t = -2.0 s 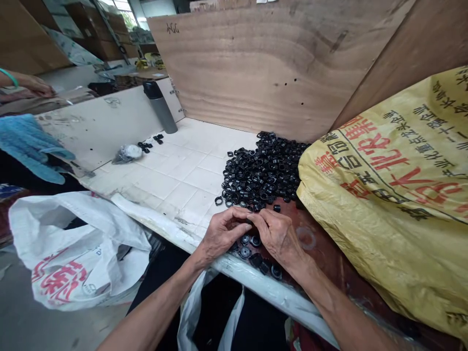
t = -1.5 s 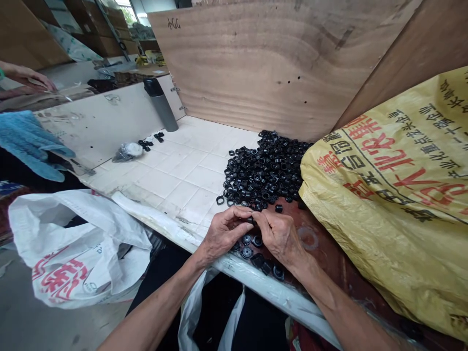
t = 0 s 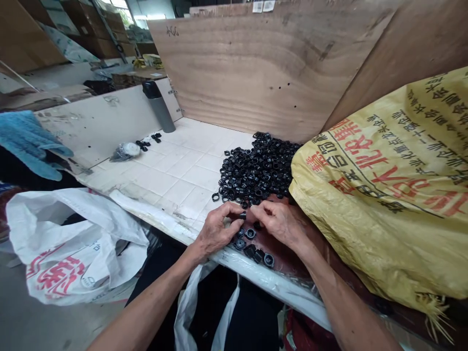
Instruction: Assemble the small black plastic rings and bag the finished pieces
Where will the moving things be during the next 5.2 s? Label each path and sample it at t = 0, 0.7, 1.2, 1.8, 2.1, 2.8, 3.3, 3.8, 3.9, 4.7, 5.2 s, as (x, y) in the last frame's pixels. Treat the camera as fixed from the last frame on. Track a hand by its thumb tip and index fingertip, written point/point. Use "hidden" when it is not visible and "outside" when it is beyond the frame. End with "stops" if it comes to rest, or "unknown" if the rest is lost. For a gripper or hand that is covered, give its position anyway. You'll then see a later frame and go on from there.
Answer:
small black plastic ring piece: hidden (257, 220) (254, 213) (255, 211) (254, 210) (247, 205) stops
left hand: (240, 220)/(243, 215) (243, 209)/(247, 204) (246, 210)/(246, 203) (239, 210)/(243, 209) (240, 212)/(242, 203) (248, 212)/(248, 202) (247, 212)/(249, 203) (247, 210)/(250, 204) (247, 211)/(251, 205) (245, 211)/(246, 202) (245, 211)/(247, 203)
right hand: (255, 207)/(262, 221) (260, 223)/(258, 220) (257, 219)/(257, 216) (257, 212)/(254, 211) (256, 213)/(253, 206) (252, 209)/(252, 206) (251, 207)/(253, 206) (253, 206)/(248, 203) (253, 205)/(249, 205) (251, 207)/(255, 219) (253, 207)/(251, 208)

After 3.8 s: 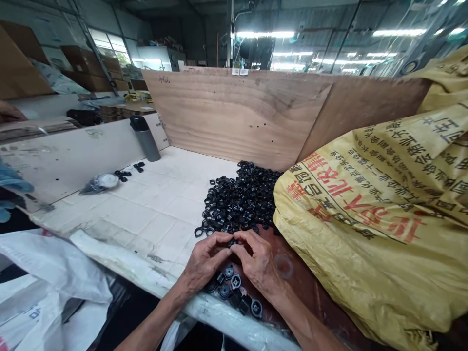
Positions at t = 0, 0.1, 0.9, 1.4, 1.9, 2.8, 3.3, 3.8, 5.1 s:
left hand: (230, 249)/(233, 241) (230, 250)/(234, 242) (228, 249)/(230, 239) (228, 249)/(231, 240) (229, 251)/(231, 242) (228, 242)/(229, 230) (229, 249)/(233, 241) (234, 251)/(236, 244) (226, 239)/(228, 230)
right hand: (237, 244)/(231, 240) (236, 242)/(232, 242) (234, 245)/(239, 259) (236, 244)/(234, 245) (235, 244)/(234, 245) (246, 242)/(241, 240) (245, 243)/(234, 234) (244, 238)/(234, 233) (236, 246)/(228, 245)

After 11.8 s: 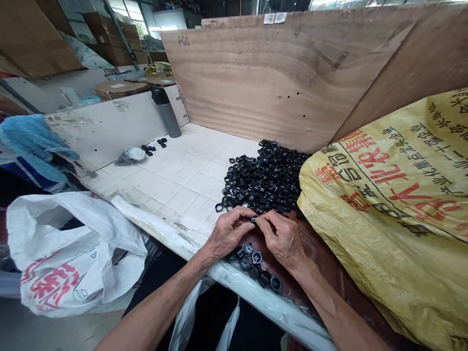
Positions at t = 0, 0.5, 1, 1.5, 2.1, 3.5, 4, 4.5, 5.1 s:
small black plastic ring piece: (253, 220) (254, 217) (253, 219) (253, 219) (252, 217) (272, 253) hidden hidden hidden
handful of assembled black plastic pieces: (254, 266) (254, 266) (254, 266) (254, 266) (254, 266) (254, 266) (259, 265) (235, 288) hidden
small white woven sack with rolled rim: (205, 318) (205, 318) (205, 318) (205, 318) (205, 318) (205, 318) (205, 318) (205, 318) outside
left hand: (253, 223)/(256, 216) (253, 223)/(255, 215) (253, 222)/(255, 215) (253, 222)/(254, 215) (253, 222)/(253, 215) (249, 230)/(258, 234) (248, 273)/(266, 241) (237, 297)/(242, 279) (198, 302)/(199, 300)
right hand: (261, 218)/(260, 227) (261, 220)/(258, 219) (261, 217)/(258, 227) (261, 220)/(258, 224) (261, 220)/(259, 225) (287, 233)/(285, 229) (243, 285)/(265, 239) (234, 296)/(236, 264) (221, 325)/(232, 306)

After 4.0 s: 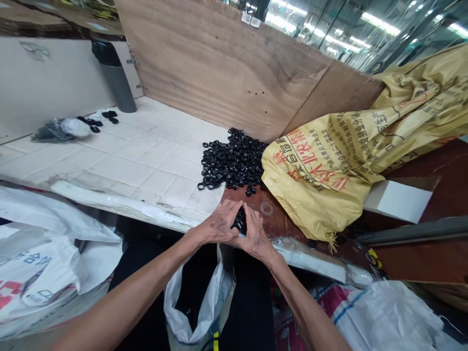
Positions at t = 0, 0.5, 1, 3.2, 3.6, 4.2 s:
handful of assembled black plastic pieces: (240, 221) (227, 237) hidden hidden hidden hidden
small white woven sack with rolled rim: (199, 297) (199, 297) (194, 298) (200, 276) (205, 279) (199, 287)
left hand: (233, 228)/(244, 205) (232, 239)/(233, 229) (188, 265)/(188, 264) (166, 254)/(165, 259) unknown
right hand: (230, 237)/(244, 203) (226, 242)/(227, 221) (208, 275)/(215, 261) (244, 277)/(245, 281) (241, 281)/(246, 275) (248, 282)/(245, 279)

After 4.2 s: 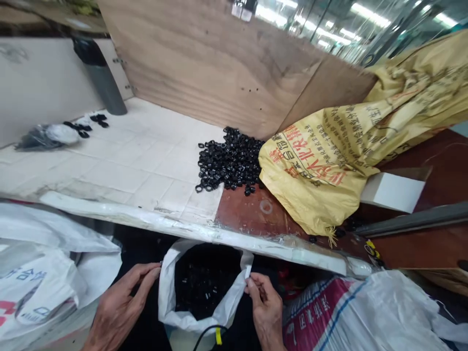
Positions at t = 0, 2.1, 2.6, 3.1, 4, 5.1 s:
small white woven sack with rolled rim: (203, 290) hidden (225, 256) stops

